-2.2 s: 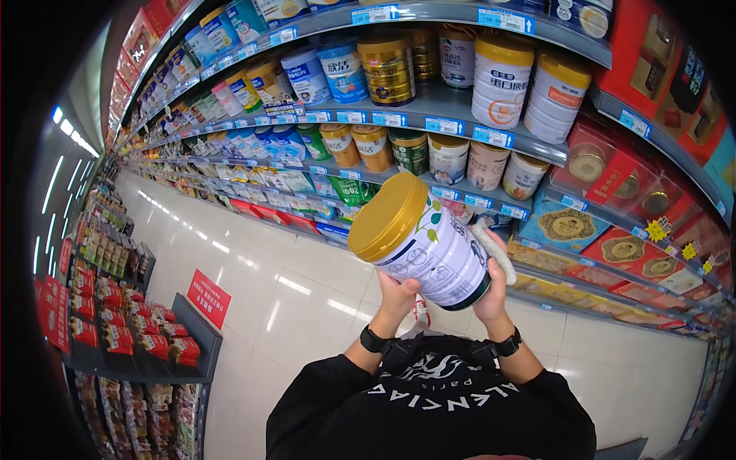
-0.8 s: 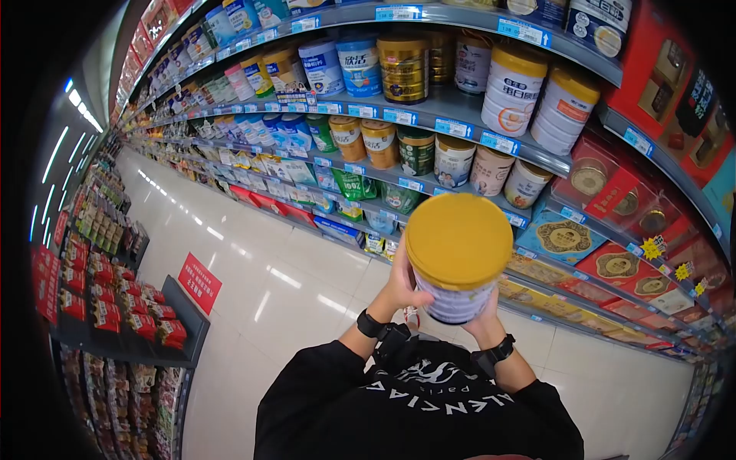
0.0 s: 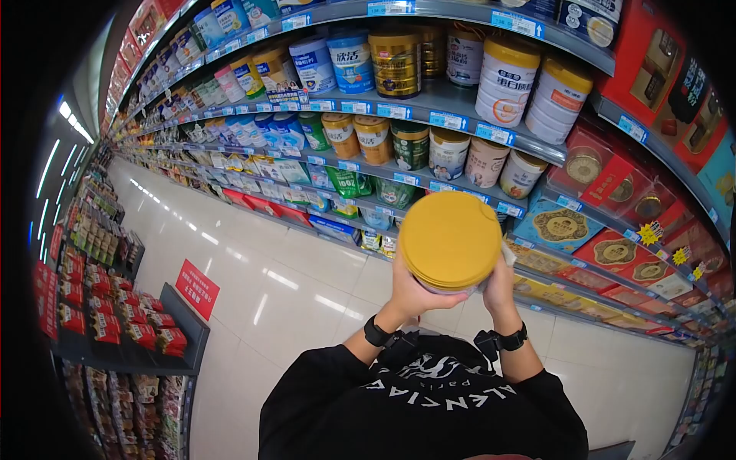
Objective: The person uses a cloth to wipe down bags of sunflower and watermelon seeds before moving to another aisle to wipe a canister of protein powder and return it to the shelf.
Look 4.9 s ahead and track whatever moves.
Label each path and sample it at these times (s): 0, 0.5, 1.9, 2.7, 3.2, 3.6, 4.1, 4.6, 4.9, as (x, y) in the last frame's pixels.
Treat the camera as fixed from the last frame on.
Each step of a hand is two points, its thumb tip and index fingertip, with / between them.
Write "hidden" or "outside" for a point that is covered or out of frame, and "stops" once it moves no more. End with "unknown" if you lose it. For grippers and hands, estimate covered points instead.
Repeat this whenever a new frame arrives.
white canister with yellow lid: (450, 244) (450, 250) (450, 263) (434, 268) (435, 247) (443, 250) (456, 234) (455, 171) (459, 138)
white cleaning cloth: (507, 253) hidden (513, 260) (513, 256) (514, 255) (495, 258) (492, 205) hidden hidden
left hand: (462, 296)/(427, 226) (456, 308)/(423, 229) (457, 315)/(428, 240) (439, 341)/(446, 297) (452, 300)/(425, 238) (457, 289)/(423, 226) (465, 270)/(429, 205) (450, 192)/(423, 128) (435, 131)/(424, 71)
right hand: (493, 241)/(482, 223) (491, 253)/(476, 238) (538, 285)/(515, 229) (482, 261)/(456, 257) (542, 250)/(521, 225) (455, 288)/(446, 246) (484, 221)/(483, 191) (466, 196)/(469, 180) (460, 160)/(469, 145)

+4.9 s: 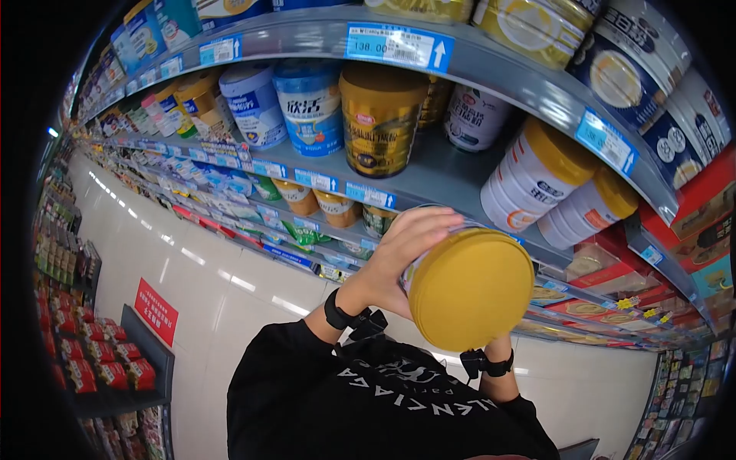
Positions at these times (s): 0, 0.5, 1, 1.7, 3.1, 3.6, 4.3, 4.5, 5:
white canister with yellow lid: (466, 284) (480, 205) (484, 179) (469, 152) stops
white cleaning cloth: hidden hidden hidden (486, 225) (402, 351) (320, 301) (314, 289) (323, 281) (375, 201)
left hand: (444, 314)/(450, 229) (440, 223)/(458, 148) (448, 198)/(448, 120) (457, 190)/(443, 143) (393, 356)/(400, 334) (313, 308)/(323, 289) (305, 295)/(294, 279) (316, 284)/(303, 269) (337, 196)/(339, 174)
right hand: (459, 298)/(471, 271) (463, 226)/(489, 205) (460, 222)/(486, 201) (481, 218)/(510, 199) (411, 363)/(423, 359) (330, 324)/(337, 319) (314, 299)/(324, 287) (318, 284)/(345, 253) (372, 201)/(378, 186)

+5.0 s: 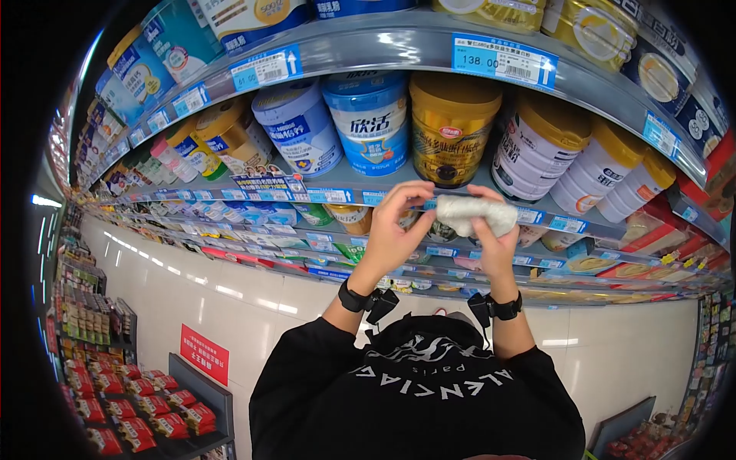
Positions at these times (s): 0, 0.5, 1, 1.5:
white cleaning cloth: (475, 214) (475, 174) (464, 179) (465, 267)
gold canister with yellow lid: (452, 129) (454, 129) (454, 130) (394, 194)
left hand: (432, 215)/(431, 192) (434, 163)/(413, 129) (440, 170)/(405, 131) (416, 253)/(388, 198)
right hand: (473, 215)/(474, 198) (481, 168)/(492, 138) (469, 172)/(489, 133) (466, 262)/(467, 239)

